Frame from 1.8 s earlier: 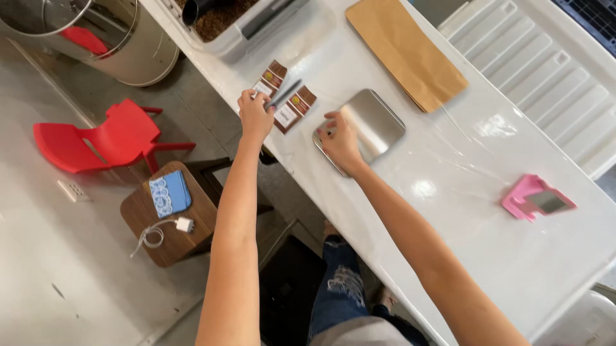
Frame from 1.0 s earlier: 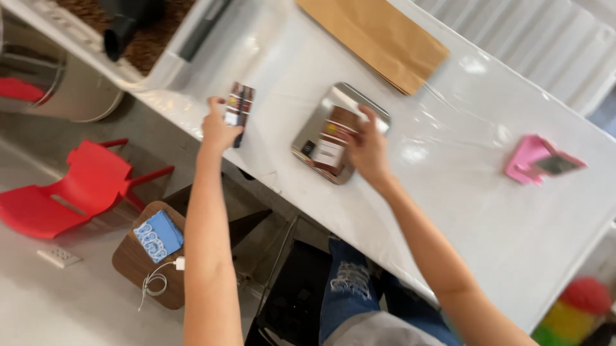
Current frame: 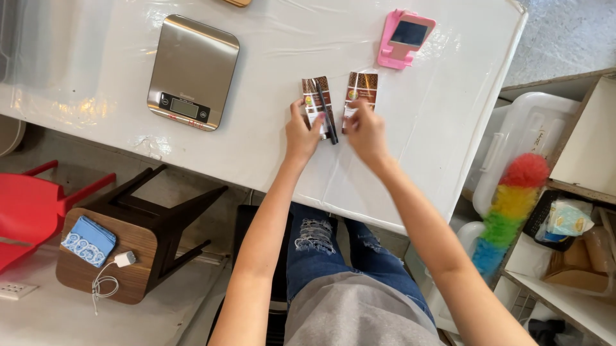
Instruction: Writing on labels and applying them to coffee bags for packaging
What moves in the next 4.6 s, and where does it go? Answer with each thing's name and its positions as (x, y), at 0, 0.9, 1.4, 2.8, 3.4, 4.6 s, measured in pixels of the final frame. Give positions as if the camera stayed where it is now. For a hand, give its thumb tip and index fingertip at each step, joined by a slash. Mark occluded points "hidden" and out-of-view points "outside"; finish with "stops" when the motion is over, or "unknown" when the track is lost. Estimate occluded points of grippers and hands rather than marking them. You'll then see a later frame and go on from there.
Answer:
brown patterned coffee label: (360, 100) (362, 100) (357, 95) (358, 96) (358, 96) (348, 117)
black pen: (327, 113) (417, 148) (396, 127) (397, 122) (397, 123) (404, 145)
left hand: (326, 113)/(307, 100) (356, 147)/(360, 131) (368, 153)/(364, 129) (368, 152)/(363, 130) (367, 152)/(363, 129) (345, 156)/(345, 131)
right hand: (345, 119)/(348, 108) (430, 135)/(407, 136) (401, 108)/(374, 118) (376, 96)/(378, 119) (377, 96)/(377, 119) (361, 129)/(377, 132)

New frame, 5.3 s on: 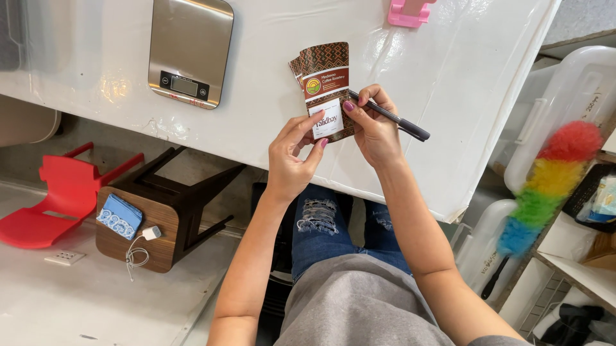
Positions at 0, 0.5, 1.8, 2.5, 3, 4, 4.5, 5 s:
brown patterned coffee label: (327, 92) (331, 88) (372, 59) stops
black pen: (389, 115) (393, 114) (434, 107) (411, 100) (405, 99) (401, 101) stops
left hand: (326, 139)/(324, 110) (329, 134)/(325, 106) (381, 126)/(376, 99) (380, 128)/(375, 104) stops
right hand: (344, 100)/(361, 104) (349, 97)/(366, 101) (451, 93)/(410, 89) (392, 69)/(388, 91) (375, 71)/(386, 97) (379, 73)/(386, 99) (384, 73)/(389, 100) (388, 73)/(391, 101)

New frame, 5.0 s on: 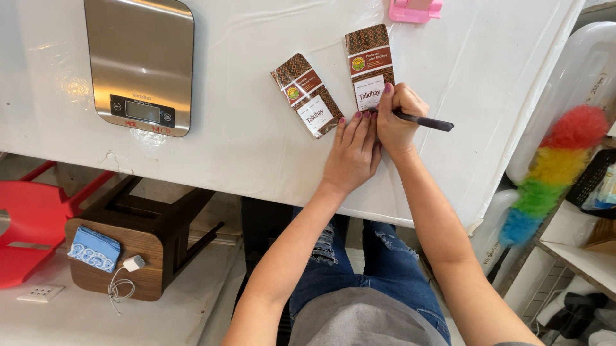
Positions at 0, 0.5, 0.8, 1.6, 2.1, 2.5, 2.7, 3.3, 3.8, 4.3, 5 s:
black pen: (412, 118) (415, 114) (416, 114) (416, 115) (414, 116) (414, 118) (414, 118) (416, 116) (417, 116) (442, 104) (443, 150)
left hand: (379, 144)/(376, 118) (379, 144)/(375, 118) (379, 143)/(375, 118) (380, 143)/(377, 116) (380, 144)/(376, 117) (380, 144)/(377, 117) (380, 143)/(377, 116) (379, 143)/(377, 116) (379, 143)/(377, 116) (379, 141)/(377, 115) (357, 164)/(361, 151)
right hand: (391, 82)/(395, 115) (390, 82)/(397, 114) (390, 80)/(399, 112) (387, 81)/(395, 112) (387, 83)/(395, 113) (390, 83)/(397, 114) (391, 82)/(397, 114) (395, 82)/(398, 114) (394, 81)/(399, 113) (419, 72)/(419, 100) (401, 152)/(417, 146)

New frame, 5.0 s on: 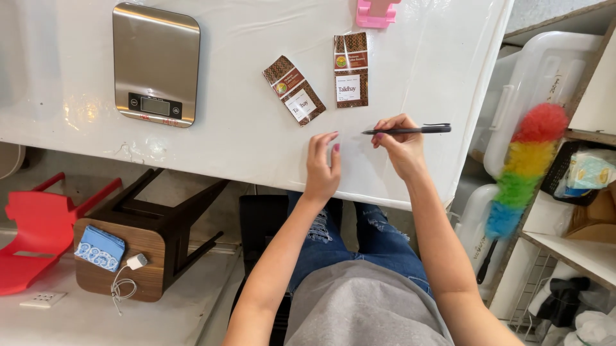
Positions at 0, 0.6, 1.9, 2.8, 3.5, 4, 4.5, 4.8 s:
black pen: (407, 130) (367, 124) (326, 118) (335, 115) stops
left hand: (336, 145)/(339, 134) (299, 124)/(301, 107) (297, 125)/(295, 107) stops
right hand: (374, 134)/(386, 128) (368, 103)/(349, 119) (303, 96)/(315, 117) (310, 92)/(323, 115) (308, 94)/(321, 116) (309, 92)/(321, 115) stops

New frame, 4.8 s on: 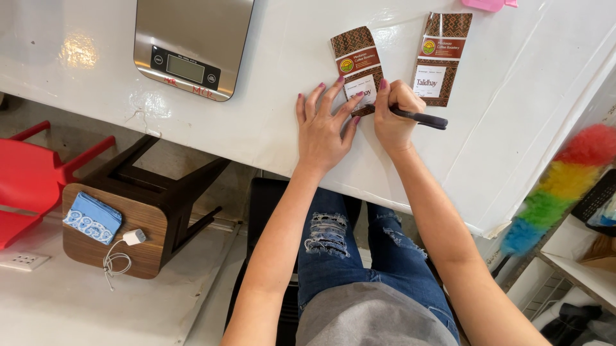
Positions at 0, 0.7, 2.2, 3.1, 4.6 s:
brown patterned coffee label: (359, 69) (359, 69) (359, 69) (359, 69) (495, 171)
black pen: (408, 115) (428, 112) (373, 216) (360, 186) hidden
left hand: (356, 116)/(362, 95) (354, 116)/(361, 92) (320, 211)/(326, 201) (272, 180)/(276, 170) (494, 141)/(491, 122)
right hand: (386, 79)/(392, 111) (397, 82)/(400, 108) (346, 227)/(346, 217) (338, 182)/(336, 198) (506, 159)/(509, 146)

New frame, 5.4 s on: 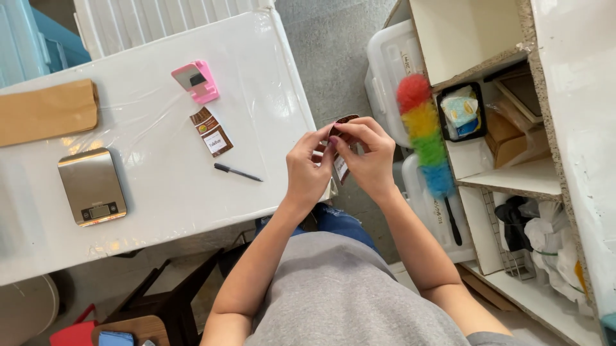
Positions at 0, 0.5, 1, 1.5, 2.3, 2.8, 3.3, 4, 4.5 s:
brown patterned coffee label: (340, 149) (338, 137) (289, 126) (267, 129) (254, 128) (251, 127) stops
left hand: (333, 143)/(335, 124) (330, 131)/(332, 115) (289, 126)/(288, 114) (266, 134)/(266, 124) (254, 138)/(252, 127) (250, 136)/(249, 128) (248, 138)/(247, 129) stops
right hand: (332, 136)/(335, 125) (329, 126)/(334, 116) (293, 124)/(294, 116) (276, 132)/(273, 124) (263, 134)/(260, 128) (263, 134)/(259, 130) (262, 136)/(260, 132) stops

